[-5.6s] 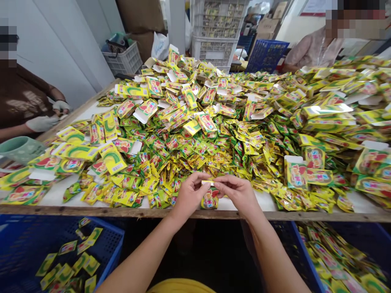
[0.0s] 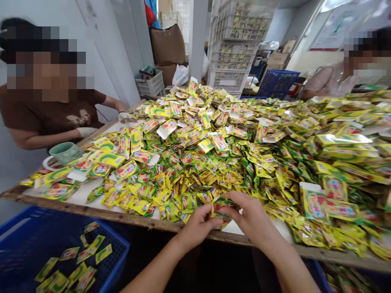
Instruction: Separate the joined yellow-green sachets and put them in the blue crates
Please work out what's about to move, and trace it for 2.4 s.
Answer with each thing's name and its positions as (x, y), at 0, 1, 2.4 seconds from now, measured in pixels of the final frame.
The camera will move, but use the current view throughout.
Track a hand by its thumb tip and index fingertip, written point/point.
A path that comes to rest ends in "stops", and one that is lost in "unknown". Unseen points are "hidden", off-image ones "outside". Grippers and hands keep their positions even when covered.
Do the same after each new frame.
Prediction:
right hand: (229, 207)/(225, 205) (232, 215)/(227, 219) (232, 211)/(231, 209)

